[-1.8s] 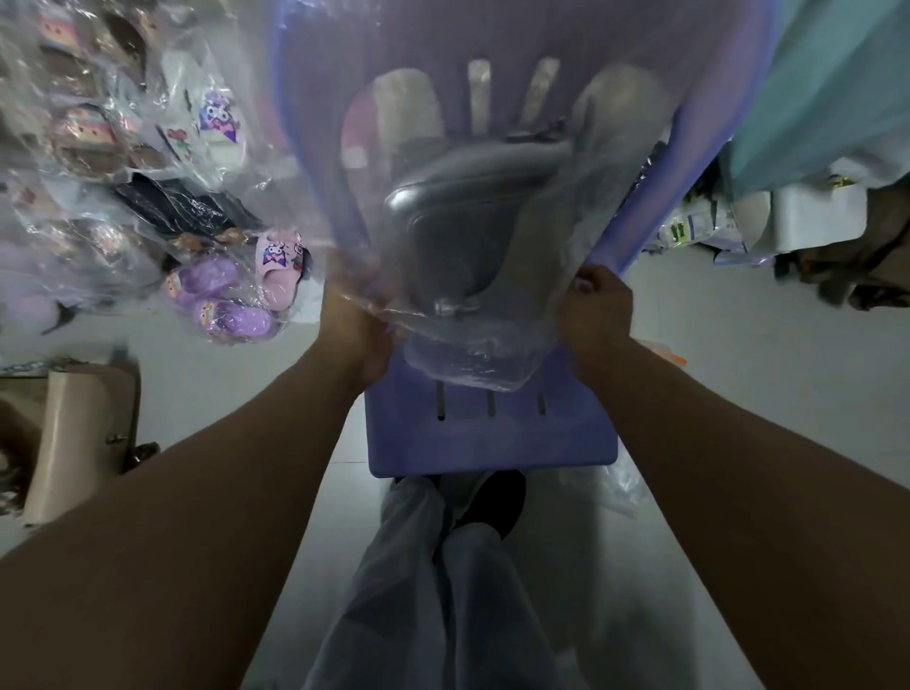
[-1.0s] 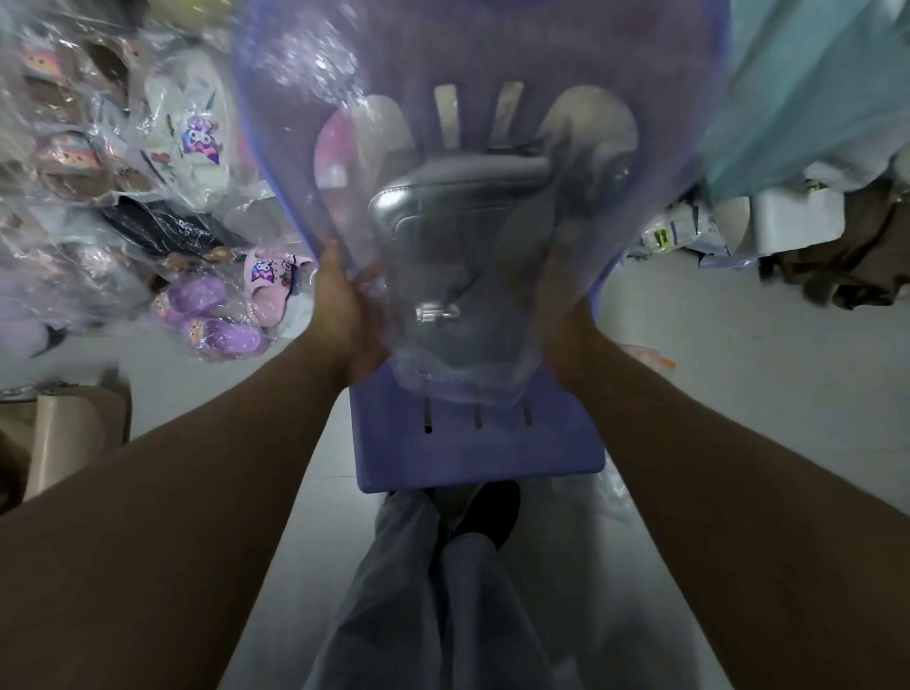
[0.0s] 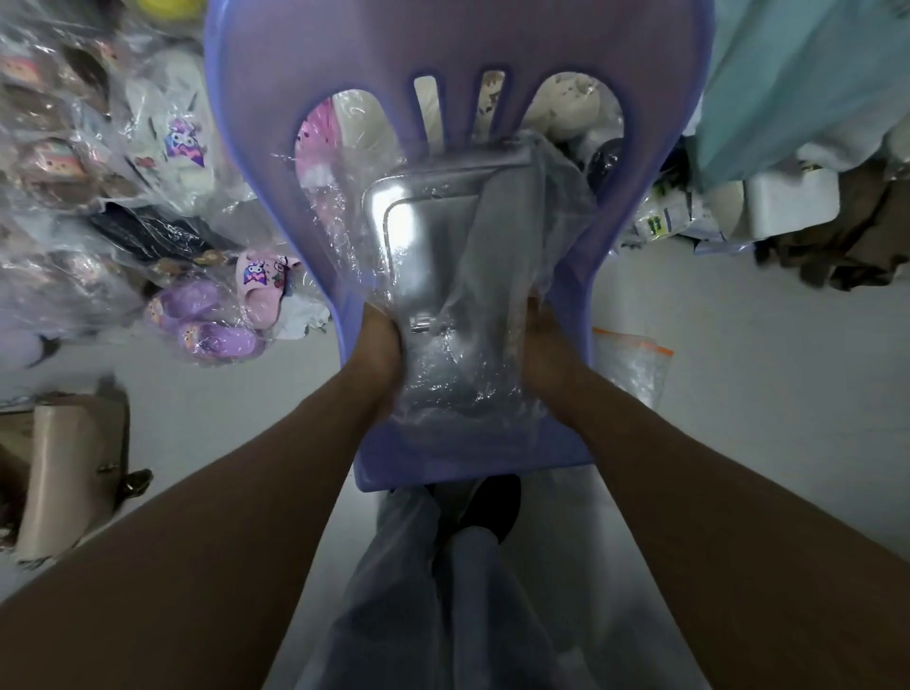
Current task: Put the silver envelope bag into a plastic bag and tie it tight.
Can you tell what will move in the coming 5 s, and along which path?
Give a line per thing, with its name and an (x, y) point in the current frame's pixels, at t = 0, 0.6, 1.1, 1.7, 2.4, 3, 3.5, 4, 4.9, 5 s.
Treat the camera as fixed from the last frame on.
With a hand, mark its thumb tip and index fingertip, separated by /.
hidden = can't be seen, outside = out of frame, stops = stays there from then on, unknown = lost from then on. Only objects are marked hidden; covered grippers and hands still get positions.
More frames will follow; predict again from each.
silver envelope bag: (458, 277) (506, 339) (480, 252) (462, 238) (484, 211) hidden hidden hidden hidden hidden
clear plastic bag: (466, 277) (514, 359) (481, 241) (467, 205) (487, 183) hidden hidden hidden hidden hidden
left hand: (396, 296)/(432, 301) (424, 263)/(488, 330) (401, 149)/(398, 166) (250, 73)/(259, 12) (291, 38)/outside unknown
right hand: (517, 286)/(501, 311) (599, 214)/(559, 266) (549, 101)/(551, 128) (691, 103)/(663, 104) (716, 71)/(690, 66) unknown

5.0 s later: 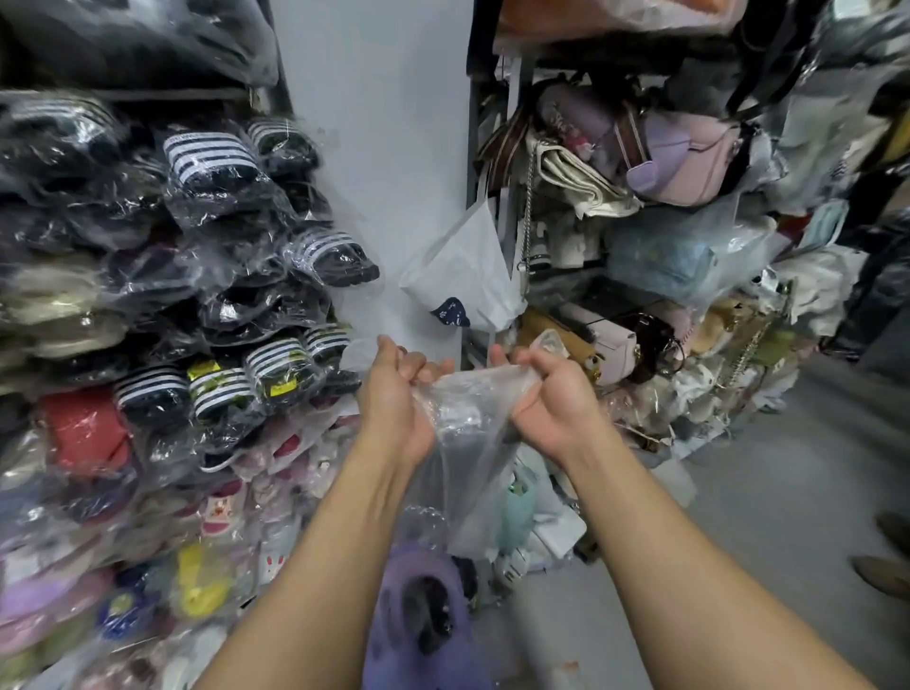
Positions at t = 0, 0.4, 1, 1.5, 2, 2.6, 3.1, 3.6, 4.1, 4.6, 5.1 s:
silver envelope bag: (448, 477) (565, 501) (609, 461) (560, 473) (539, 449) (544, 479) (561, 496) (547, 467) (538, 477) (541, 474) (519, 443)
clear plastic bag: (462, 452) (561, 474) (615, 430) (570, 445) (539, 423) (550, 452) (557, 465) (548, 448) (545, 452) (544, 452) (526, 430)
left hand: (389, 338)/(406, 366) (578, 338)/(548, 341) (644, 318)/(616, 334) (616, 301)/(586, 321) (453, 292)/(473, 290) (556, 322)/(572, 284) (547, 353)/(513, 293) (529, 333)/(530, 330) (522, 324)/(527, 321) (503, 328)/(495, 320) (519, 332)/(529, 328)
right hand: (524, 356)/(522, 365) (551, 305)/(560, 310) (638, 264)/(644, 255) (589, 286)/(558, 305) (596, 278)/(593, 290) (537, 263)/(502, 312) (552, 297)/(520, 325) (524, 315)/(513, 342) (535, 326)/(545, 314) (518, 325)/(534, 316) (515, 321)/(532, 315)

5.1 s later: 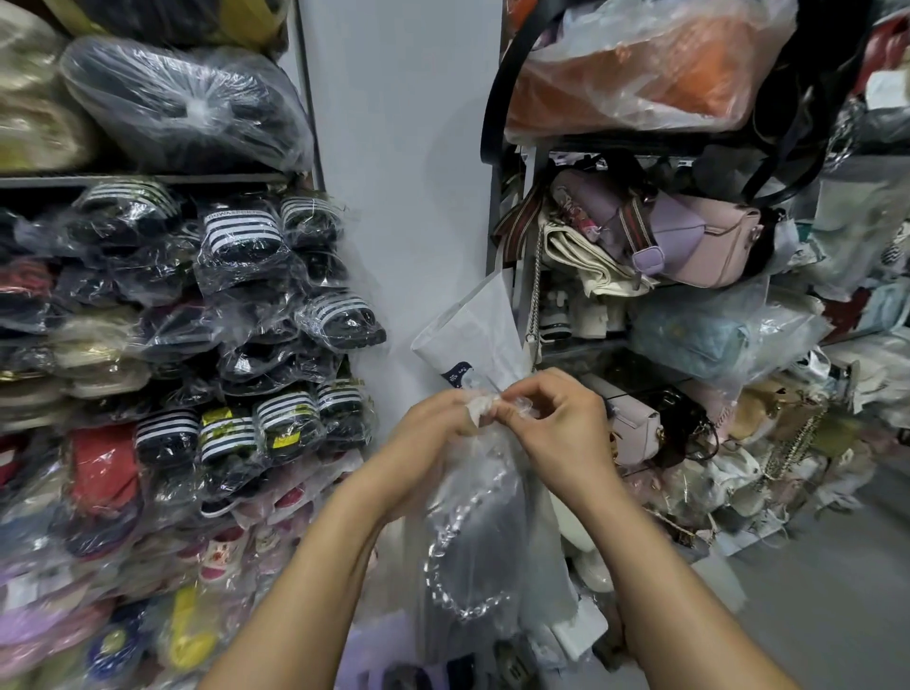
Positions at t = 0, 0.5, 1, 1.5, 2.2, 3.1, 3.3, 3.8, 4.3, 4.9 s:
silver envelope bag: (473, 541) (467, 554) (472, 553) (502, 532) (531, 478) (515, 410) (557, 409) (704, 389) (702, 351) (690, 335)
clear plastic bag: (483, 526) (472, 546) (473, 546) (502, 525) (519, 477) (512, 398) (554, 398) (705, 381) (702, 349) (690, 335)
left hand: (485, 420)/(499, 414) (407, 407)/(407, 418) (414, 420)/(424, 435) (482, 393)/(491, 408) (455, 403)/(441, 418) (410, 386)/(424, 417) (455, 377)/(463, 403) (615, 347)/(588, 378) (656, 341)/(618, 355) (693, 328)/(640, 327)
right hand: (485, 406)/(501, 402) (506, 441)/(527, 461) (520, 452)/(534, 464) (537, 414)/(548, 447) (592, 446)/(591, 410) (613, 387)/(648, 403) (661, 412)/(709, 428) (789, 392)/(801, 411) (766, 352)/(770, 363) (704, 349)/(720, 354)

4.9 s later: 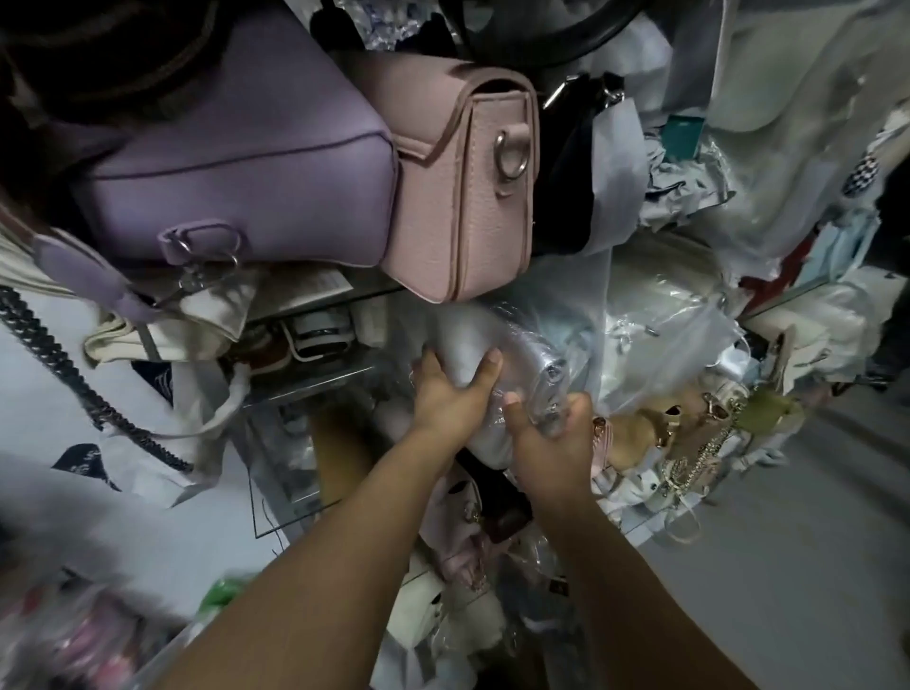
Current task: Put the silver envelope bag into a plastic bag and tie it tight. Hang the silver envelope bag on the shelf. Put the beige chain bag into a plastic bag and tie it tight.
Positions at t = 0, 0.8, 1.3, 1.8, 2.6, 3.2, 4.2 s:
silver envelope bag: (491, 363) (469, 369) (469, 369) hidden hidden hidden hidden
clear plastic bag: (491, 363) (469, 369) (469, 369) hidden hidden hidden hidden
left hand: (496, 348)/(427, 340) (455, 448)/(453, 428) outside unknown
right hand: (509, 394)/(537, 404) (499, 405)/(517, 359) outside unknown

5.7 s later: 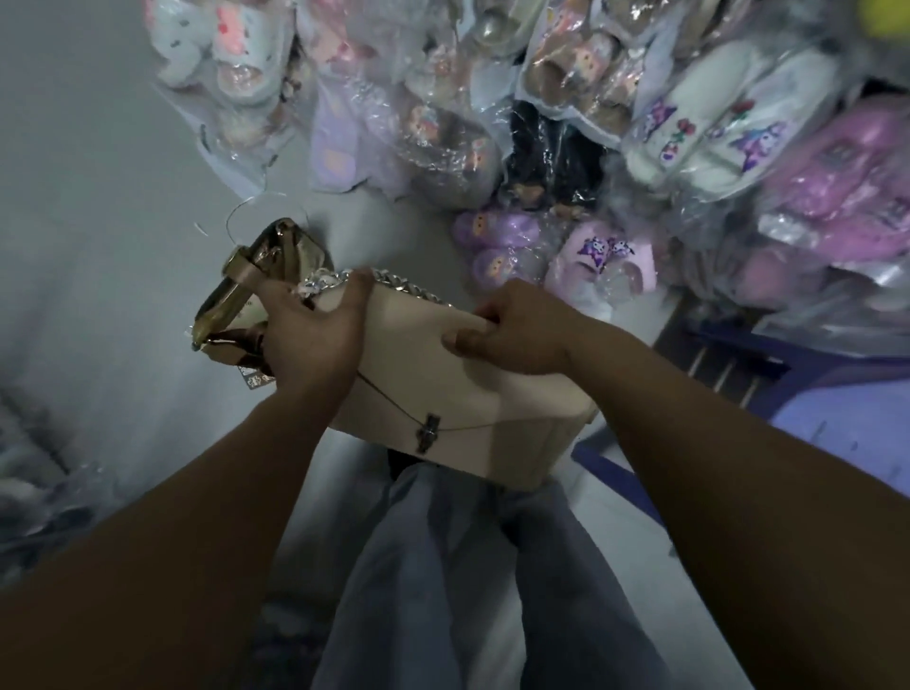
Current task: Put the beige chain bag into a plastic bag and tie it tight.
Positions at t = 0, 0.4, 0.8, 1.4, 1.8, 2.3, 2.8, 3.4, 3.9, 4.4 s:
beige chain bag: (448, 391) (579, 356) (695, 379) (779, 391) (722, 421) (860, 496) (819, 499) (787, 477) stops
left hand: (365, 263)/(300, 268) (552, 237)/(501, 257) (802, 289)/(722, 296) outside/(886, 353) (833, 396)/(746, 395) outside/(860, 427) (909, 502)/(820, 416) outside outside (860, 656)/(865, 653)
right hand: (445, 338)/(483, 356) (648, 312)/(672, 302) (864, 422)/(850, 430) outside outside/(891, 438) outside outside outside outside (836, 651)/(819, 638)

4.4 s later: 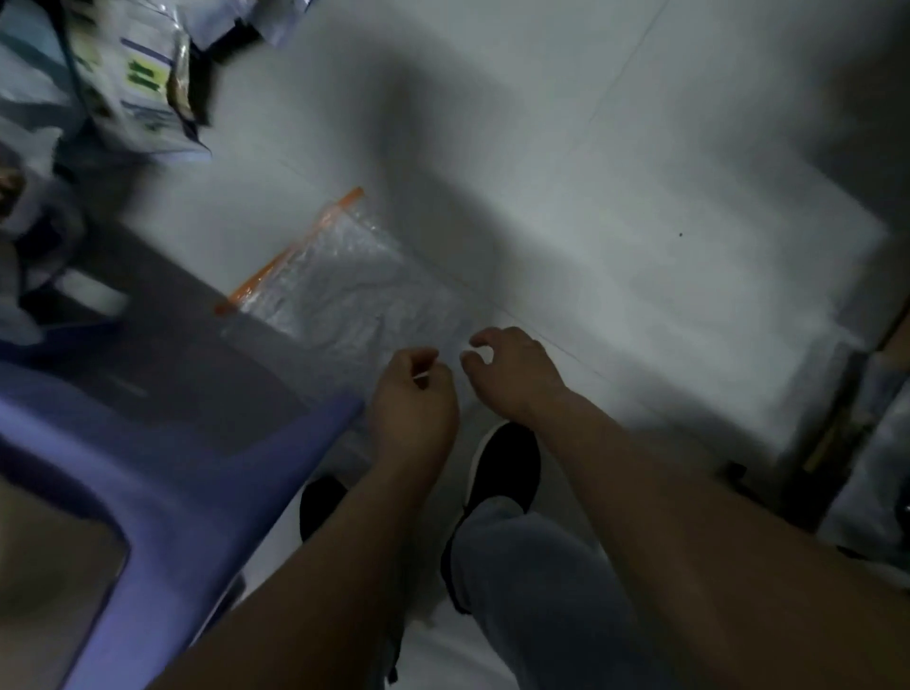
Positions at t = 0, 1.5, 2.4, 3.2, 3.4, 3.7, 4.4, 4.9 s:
clear plastic bag with white lettering: (363, 313) (370, 310) (123, 147) hidden hidden hidden outside outside
left hand: (436, 361)/(436, 350) (381, 318)/(362, 316) outside/(148, 149) unknown
right hand: (464, 350)/(472, 336) (409, 355)/(399, 361) (189, 170)/(89, 209) outside outside outside outside outside

